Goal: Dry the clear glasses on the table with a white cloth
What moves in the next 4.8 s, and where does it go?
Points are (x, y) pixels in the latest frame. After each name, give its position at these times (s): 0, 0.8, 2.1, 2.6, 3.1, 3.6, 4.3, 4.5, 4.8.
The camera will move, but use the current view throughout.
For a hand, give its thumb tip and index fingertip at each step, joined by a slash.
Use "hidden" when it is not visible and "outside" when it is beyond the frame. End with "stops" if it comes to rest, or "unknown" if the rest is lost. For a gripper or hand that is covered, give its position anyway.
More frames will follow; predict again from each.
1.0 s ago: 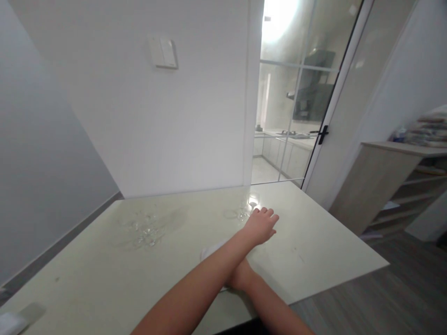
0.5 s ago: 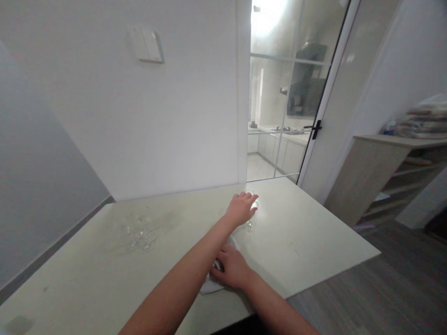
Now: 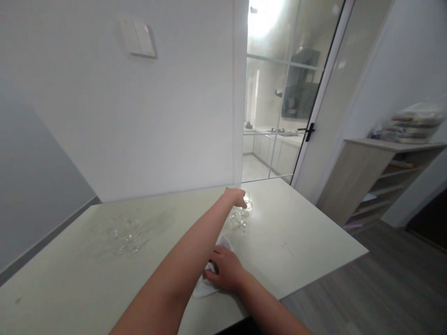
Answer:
white cloth: (211, 274) (211, 274) (211, 274) (211, 274) (206, 245) (204, 254) (201, 256) (203, 253) (193, 249)
clear stemmed glass: (240, 217) (154, 253) hidden (74, 288) stops
left hand: (245, 207)/(244, 197) (158, 233)/(160, 229) unknown

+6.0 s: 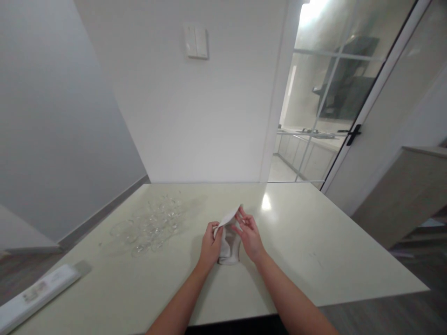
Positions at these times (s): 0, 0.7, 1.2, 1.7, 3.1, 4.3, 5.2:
white cloth: (229, 237) (229, 231) (232, 229) (244, 238) (243, 242) (239, 252) (239, 251)
left hand: (220, 226)/(220, 226) (221, 230)/(223, 228) (236, 246)/(237, 249) (189, 241)/(179, 233) (220, 238)/(219, 221) (215, 227)/(216, 235) (222, 236)/(222, 233)
right hand: (238, 227)/(243, 223) (235, 230)/(236, 222) (230, 235)/(231, 223) (248, 221)/(239, 224) (238, 226)/(234, 228) (230, 237)/(231, 231) (236, 227)/(234, 227)

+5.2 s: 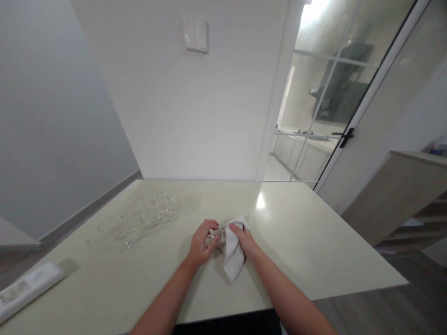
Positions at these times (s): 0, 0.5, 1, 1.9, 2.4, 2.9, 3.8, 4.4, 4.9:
white cloth: (234, 249) (232, 249) (233, 245) (233, 240) (234, 244) (233, 244) (237, 258) stops
clear stemmed glass: (221, 234) (219, 231) (221, 231) (220, 225) (219, 227) (218, 231) (226, 242) stops
left hand: (217, 234)/(217, 231) (207, 221)/(213, 229) (205, 220)/(207, 232) (197, 219)/(198, 229) (197, 219)/(199, 229) (197, 219)/(200, 231) (213, 237)/(210, 244) (210, 232)/(207, 242) (207, 226)/(204, 238)
right hand: (231, 226)/(229, 226) (225, 235)/(225, 231) unknown

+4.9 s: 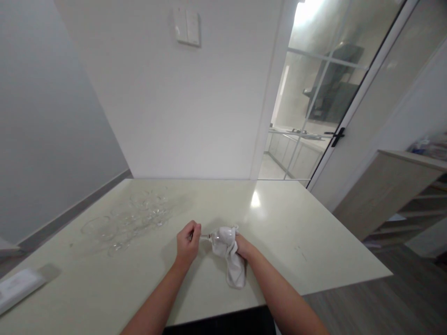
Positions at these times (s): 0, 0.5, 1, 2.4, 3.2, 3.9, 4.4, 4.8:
white cloth: (233, 258) (234, 261) (233, 258) (234, 238) (223, 255) (218, 259) (221, 263) (222, 262)
clear stemmed glass: (219, 239) (219, 242) (220, 239) (226, 226) (216, 230) stops
left hand: (200, 226)/(197, 238) (202, 227)/(200, 239) (201, 225)/(199, 238) (222, 235)/(219, 239) (215, 234)/(213, 228) (217, 233)/(213, 219) (215, 236)/(216, 221) (216, 235)/(216, 223)
right hand: (219, 247)/(216, 243) (218, 247)/(216, 241) (220, 241)/(217, 240) (232, 220)/(223, 222) (215, 248)/(215, 244) (211, 246)/(210, 244) (211, 250)/(214, 251) (212, 250)/(213, 251)

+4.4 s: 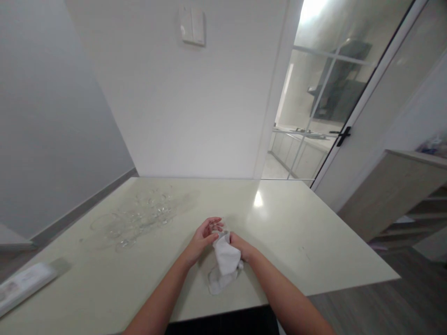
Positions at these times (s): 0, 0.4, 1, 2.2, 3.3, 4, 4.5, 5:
white cloth: (225, 262) (225, 260) (223, 257) (220, 259) (225, 243) (224, 241) (217, 250) (223, 261)
clear stemmed glass: (219, 232) (219, 231) (219, 229) (218, 227) (205, 221) (219, 222) (215, 204) (257, 196)
left hand: (219, 234)/(220, 220) (220, 233)/(219, 221) (220, 232)/(217, 219) (220, 232)/(218, 218) (200, 218)/(205, 209) (221, 231)/(213, 213) (226, 200)/(216, 187) (265, 195)/(257, 184)
right hand: (215, 248)/(218, 250) (216, 248)/(216, 249) (216, 245)/(214, 244) (215, 242)/(214, 244) (231, 220)/(225, 221) (233, 218)/(226, 217) (218, 229)/(216, 235) (219, 230)/(214, 227)

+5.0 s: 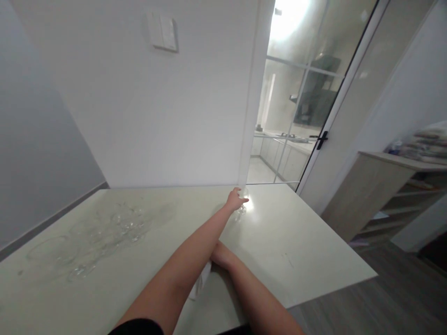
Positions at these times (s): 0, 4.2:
white cloth: (201, 280) (213, 261)
left hand: (248, 202)/(241, 191) (210, 244)/(208, 228)
right hand: (196, 245)/(192, 242) (217, 226)/(218, 224)

